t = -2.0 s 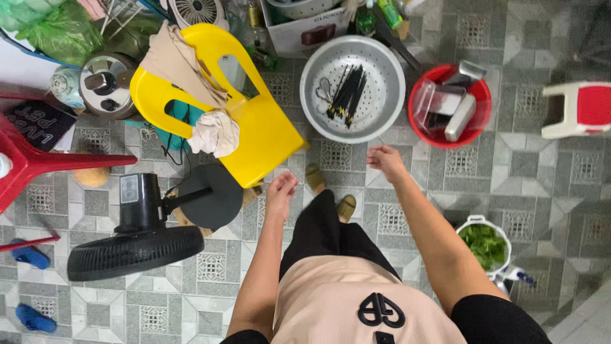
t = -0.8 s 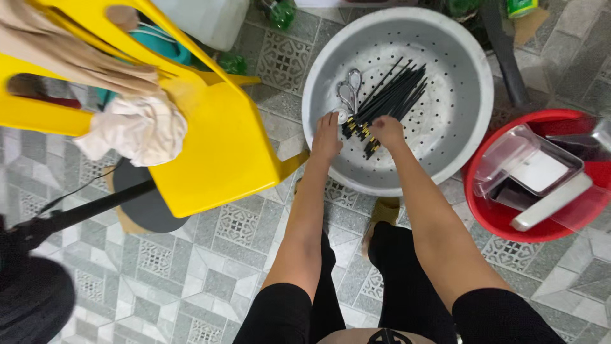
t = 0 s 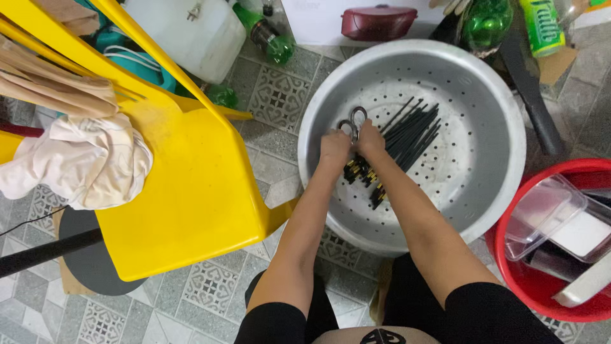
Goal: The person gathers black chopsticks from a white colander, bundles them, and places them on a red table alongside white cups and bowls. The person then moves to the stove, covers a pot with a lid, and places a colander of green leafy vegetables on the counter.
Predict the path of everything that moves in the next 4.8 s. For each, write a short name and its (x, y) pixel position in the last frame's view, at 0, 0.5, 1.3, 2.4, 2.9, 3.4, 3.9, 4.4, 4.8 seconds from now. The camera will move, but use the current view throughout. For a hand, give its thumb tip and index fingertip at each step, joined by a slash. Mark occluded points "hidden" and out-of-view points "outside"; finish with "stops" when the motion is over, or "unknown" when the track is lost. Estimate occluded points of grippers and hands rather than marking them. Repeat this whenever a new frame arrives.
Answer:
small white cup: (338, 130) (336, 115) (363, 67) hidden hidden hidden hidden hidden hidden
metal soup spoon: (358, 122) (359, 119) (401, 70) hidden hidden hidden hidden hidden hidden
left hand: (341, 148)/(342, 144) (340, 129)/(329, 107) (364, 103)/(353, 49) unknown
right hand: (349, 150)/(368, 127) (359, 142)/(366, 137) (379, 100)/(374, 96) unknown

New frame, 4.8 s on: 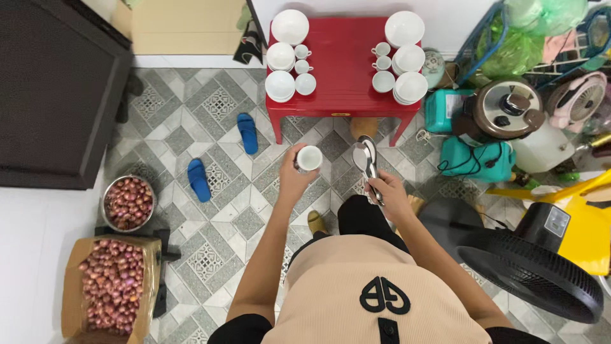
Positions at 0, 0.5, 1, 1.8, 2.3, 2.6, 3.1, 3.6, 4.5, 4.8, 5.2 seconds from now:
small white cup: (308, 159) (334, 84) (354, 60) (373, 32) stops
metal soup spoon: (369, 162) (379, 90) (398, 70) (387, 60) (391, 53) (391, 54) (397, 48) (395, 28) (395, 35) (398, 33) (402, 29)
metal soup spoon: (363, 165) (373, 90) (391, 69) (380, 63) (385, 55) (384, 56) (387, 50) (383, 31) (350, 21) (350, 21) (345, 18)
left hand: (318, 169)/(305, 145) (337, 97)/(334, 74) (356, 70)/(353, 51) (369, 41)/(374, 24) (369, 34)/(379, 21) (371, 30)/(377, 25) (373, 33)/(371, 25) (381, 39)/(385, 46) (352, 23)/(356, 32) (352, 23)/(356, 32) (351, 22)/(354, 28)
right hand: (371, 180)/(369, 183) (378, 105)/(376, 106) (394, 83)/(392, 84) (381, 73)/(378, 74) (383, 66)/(380, 67) (383, 67)/(380, 68) (385, 60)/(385, 59) (387, 39)/(384, 44) (391, 38)/(385, 40) (388, 42)/(385, 44) (368, 35)/(362, 39)

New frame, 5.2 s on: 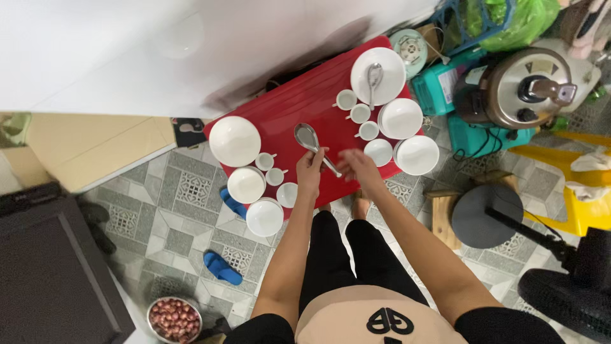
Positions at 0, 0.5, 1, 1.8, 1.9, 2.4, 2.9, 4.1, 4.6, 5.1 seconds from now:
metal soup spoon: (310, 143) (251, 163) (246, 143) (237, 140) (237, 140) (237, 140) hidden hidden hidden hidden
left hand: (321, 150)/(328, 150) (269, 168)/(274, 162) (252, 205)/(251, 194) (303, 182)/(304, 172) (322, 189)/(323, 179) (484, 327)/(487, 314) outside outside outside outside
right hand: (351, 155)/(343, 156) (277, 170)/(276, 167) (257, 145)/(259, 143) (315, 165)/(316, 171) (345, 187)/(347, 194) outside outside outside outside outside

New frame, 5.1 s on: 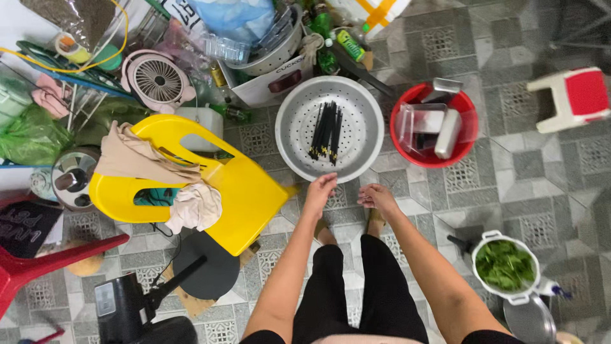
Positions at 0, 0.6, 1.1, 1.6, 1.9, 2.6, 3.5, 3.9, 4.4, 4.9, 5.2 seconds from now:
bunch of black gold-tipped chopsticks: (327, 132) (327, 132) (327, 132) (327, 132) (321, 126) (315, 129) (306, 128) (307, 131) (314, 131) (314, 129) (308, 129)
left hand: (335, 181)/(336, 175) (330, 164)/(326, 160) (327, 133)/(322, 126) (330, 130)/(326, 126) (326, 122)/(332, 123) (319, 127)/(321, 126) (308, 126)/(311, 125) (307, 127)/(311, 126) (316, 127)/(318, 128) (315, 126)/(317, 125) (309, 126)/(311, 125)
right hand: (365, 188)/(361, 189) (350, 160)/(351, 164) (335, 140)/(341, 140) (336, 141)/(339, 144) (325, 138)/(326, 138) (335, 144)/(339, 146) (326, 134)/(330, 138) (330, 141)/(337, 142) (332, 141)/(337, 143) (318, 144)/(321, 145) (338, 138)/(345, 138)

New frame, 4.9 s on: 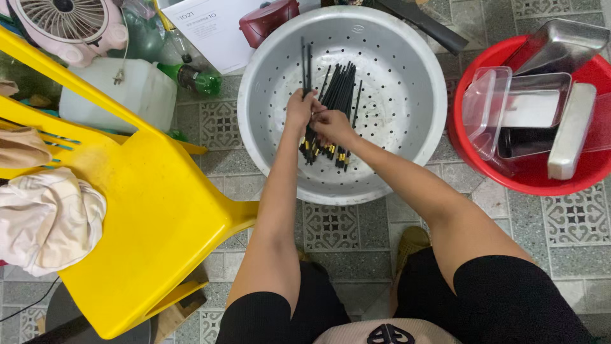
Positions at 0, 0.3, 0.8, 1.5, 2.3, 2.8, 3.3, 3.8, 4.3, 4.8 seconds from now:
left hand: (310, 94)/(314, 94) (298, 94)/(303, 94) (306, 97)/(310, 97) (307, 96)/(310, 96) (298, 95)/(303, 95) (303, 92)/(306, 92) (307, 96)/(306, 93) (302, 100)/(301, 95) (304, 100)/(303, 94) (307, 101)/(306, 94)
right hand: (312, 126)/(317, 130) (352, 127)/(364, 129) (347, 138)/(352, 143) (316, 126)/(319, 125) (342, 136)/(348, 142) (324, 113)/(327, 117) (312, 124)/(317, 131) (337, 139)/(345, 146) (324, 121)/(327, 125) (309, 130)/(316, 137)

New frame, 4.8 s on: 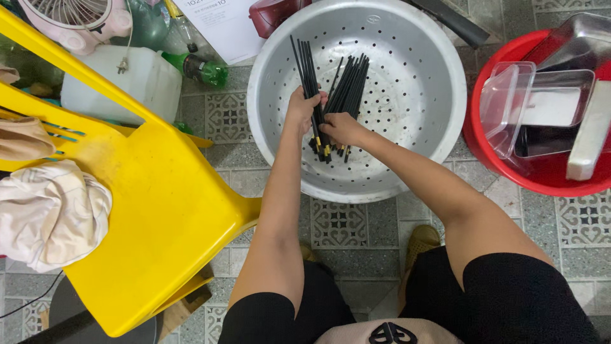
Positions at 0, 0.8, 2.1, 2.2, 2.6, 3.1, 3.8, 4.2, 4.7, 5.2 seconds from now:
bunch of black gold-tipped chopsticks: (312, 98) (307, 102) (306, 103) (306, 103) (307, 103) (309, 104) (302, 105) (302, 106) (308, 102) (309, 104)
left hand: (319, 95)/(318, 88) (314, 97)/(312, 89) (311, 98)/(309, 91) (311, 98)/(309, 92) (312, 99)/(311, 91) (314, 99)/(313, 92) (307, 99)/(306, 94) (308, 100)/(307, 94) (314, 97)/(314, 93) (315, 97)/(314, 93)
right hand: (321, 126)/(328, 133) (348, 130)/(354, 138) (348, 121)/(359, 134) (347, 125)/(356, 134) (353, 116)/(357, 128) (325, 122)/(328, 125) (349, 116)/(355, 128) (347, 121)/(351, 127) (324, 115)/(329, 118) (331, 111)/(337, 120)

